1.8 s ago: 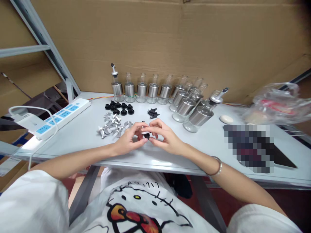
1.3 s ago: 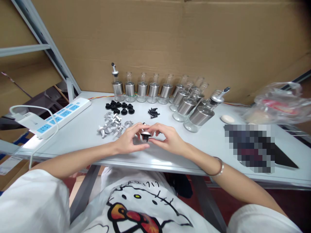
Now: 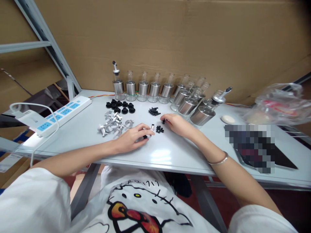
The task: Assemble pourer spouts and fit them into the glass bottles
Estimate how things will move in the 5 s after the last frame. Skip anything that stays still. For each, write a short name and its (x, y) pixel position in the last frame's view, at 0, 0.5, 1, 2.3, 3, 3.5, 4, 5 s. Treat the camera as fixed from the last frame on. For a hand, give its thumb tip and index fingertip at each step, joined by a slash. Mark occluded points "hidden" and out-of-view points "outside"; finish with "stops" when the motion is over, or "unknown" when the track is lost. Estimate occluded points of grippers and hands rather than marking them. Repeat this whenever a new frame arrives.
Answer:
black flip lever: (163, 121) (164, 122) (161, 121) (152, 122) (152, 122) (152, 122) (151, 122) (149, 127)
left hand: (147, 139)/(154, 136) (147, 140)/(155, 133) (148, 138)/(152, 132) (150, 144)/(150, 134) (150, 146)/(151, 136) (150, 143)/(150, 132) (149, 143)/(150, 132) (148, 147)/(148, 135)
right hand: (168, 121)/(160, 121) (169, 121)/(167, 122) (167, 122)/(165, 121) (158, 125)/(158, 128) (158, 126)/(162, 132) (157, 127)/(157, 130) (157, 129)/(155, 132) (149, 142)/(153, 136)

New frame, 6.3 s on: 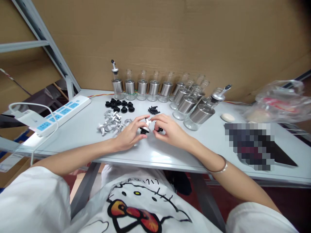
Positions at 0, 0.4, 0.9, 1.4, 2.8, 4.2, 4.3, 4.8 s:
silver pourer spout with black stopper: (145, 127) (147, 129) (149, 134) (147, 130) (148, 134) (149, 139) (148, 139) (150, 132)
black flip lever: (149, 120) (151, 121) (153, 123) (152, 121) (152, 125) (153, 131) (153, 130) (153, 125)
left hand: (146, 137)/(148, 128) (148, 139)/(149, 130) (150, 144)/(151, 135) (148, 139)/(149, 130) (147, 146)/(148, 133) (148, 151)/(150, 139) (148, 151)/(149, 137) (152, 143)/(150, 131)
right hand: (154, 131)/(156, 134) (156, 124)/(153, 126) (156, 125)/(157, 129) (158, 124)/(157, 128) (156, 131)/(154, 125) (156, 141)/(146, 136) (156, 142)/(146, 136) (150, 139)/(145, 132)

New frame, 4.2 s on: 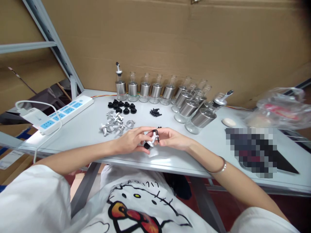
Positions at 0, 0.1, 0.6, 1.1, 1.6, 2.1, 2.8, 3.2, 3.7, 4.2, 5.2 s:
silver pourer spout with black stopper: (151, 141) (151, 141) (153, 133) (158, 124) (168, 115) (174, 111) (156, 114) (155, 119) (157, 122) (156, 117) (146, 87)
black flip lever: (156, 133) (156, 132) (157, 126) (163, 115) (171, 106) (179, 102) (164, 100) (159, 105) (162, 107) (162, 105) (147, 76)
glass bottle with steel sleeve: (133, 89) (133, 89) (133, 89) (133, 89) (133, 86) (148, 136) (148, 141) (149, 142) (150, 142) (151, 141) (144, 109)
left hand: (149, 153)/(152, 141) (150, 152)/(151, 139) (154, 145)/(152, 133) (135, 80)/(128, 65) (132, 70)/(127, 62) (152, 127)/(153, 122) (154, 160)/(156, 135) (155, 157)/(161, 144) (154, 163)/(159, 146) (155, 160)/(157, 146) (147, 111)/(146, 100)
right hand: (159, 143)/(149, 138) (158, 144)/(149, 138) (153, 140)/(148, 133) (158, 126)/(153, 121) (167, 115)/(160, 113) (175, 117)/(178, 102) (149, 139)/(150, 111) (151, 138)/(154, 115) (156, 136)/(156, 120) (156, 131)/(157, 119) (170, 121)/(179, 102)

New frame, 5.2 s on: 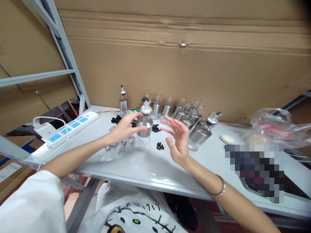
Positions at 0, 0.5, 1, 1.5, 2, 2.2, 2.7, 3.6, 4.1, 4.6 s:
silver pourer spout with black stopper: (146, 108) (135, 93) stops
black flip lever: (147, 100) (135, 88) stops
glass bottle with steel sleeve: (144, 126) (135, 107) stops
silver pourer spout: hidden hidden hidden hidden (130, 137) (129, 138) (138, 137) (144, 156) (145, 161) (147, 160)
left hand: (147, 128)/(146, 118) (137, 105)/(134, 99) (137, 104)/(134, 99) (128, 122)/(131, 122) (133, 139)/(132, 136) (133, 146)/(133, 137) (138, 147)/(137, 138) (149, 163)/(146, 155) (148, 170)/(152, 158) (146, 165)/(148, 163)
right hand: (166, 138)/(173, 122) (149, 158)/(145, 159) (149, 169)/(145, 170) (149, 169)/(147, 171) (149, 169)/(147, 171) (148, 169)/(147, 171) (149, 168)/(147, 170) (148, 160)/(153, 159) (149, 164)/(151, 168) (168, 140)/(166, 142)

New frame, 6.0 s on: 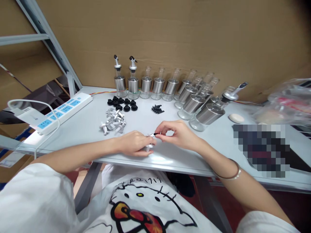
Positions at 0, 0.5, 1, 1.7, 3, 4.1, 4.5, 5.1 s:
left hand: (153, 151)/(153, 147) (152, 152)/(154, 147) (152, 153)/(154, 148) (153, 152)/(154, 148) (150, 151)/(152, 150) (147, 148)/(151, 147) (145, 148)/(150, 147) (148, 151)/(152, 149)
right hand: (157, 136)/(158, 136) (156, 136)/(155, 137) (155, 136)/(154, 136) (157, 134)/(158, 140) (154, 136)/(159, 144) (156, 136)/(153, 139) (155, 137)/(155, 141) (153, 136)/(159, 145)

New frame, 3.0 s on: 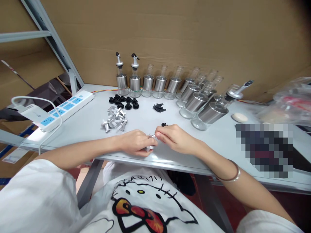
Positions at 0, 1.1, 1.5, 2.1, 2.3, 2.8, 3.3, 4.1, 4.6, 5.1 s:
silver pourer spout: (150, 144) (148, 142) (148, 143) (150, 144) (150, 142) (149, 142) (149, 141) (153, 132) (153, 131) (160, 120)
small black spout cap: (155, 134) (155, 133) (154, 134) (155, 134) (155, 134) (155, 133) (159, 132) (165, 128) (166, 128) (170, 120)
black ribbed stopper: hidden hidden hidden hidden hidden hidden (128, 106) (128, 106) (128, 103) (148, 121)
left hand: (150, 148)/(153, 148) (148, 146)/(152, 145) (146, 146)/(151, 145) (148, 149)/(152, 147) (149, 146)/(152, 146) (151, 149)/(152, 145) (145, 145)/(153, 138) (128, 104)/(130, 101) (129, 103)/(129, 103) (145, 122)/(142, 112)
right hand: (155, 134)/(160, 142) (157, 134)/(154, 137) (156, 135)/(156, 139) (154, 135)/(160, 143) (156, 132)/(158, 140) (158, 134)/(153, 135) (153, 138)/(153, 137) (157, 131)/(151, 131) (158, 130)/(152, 130) (164, 123)/(163, 121)

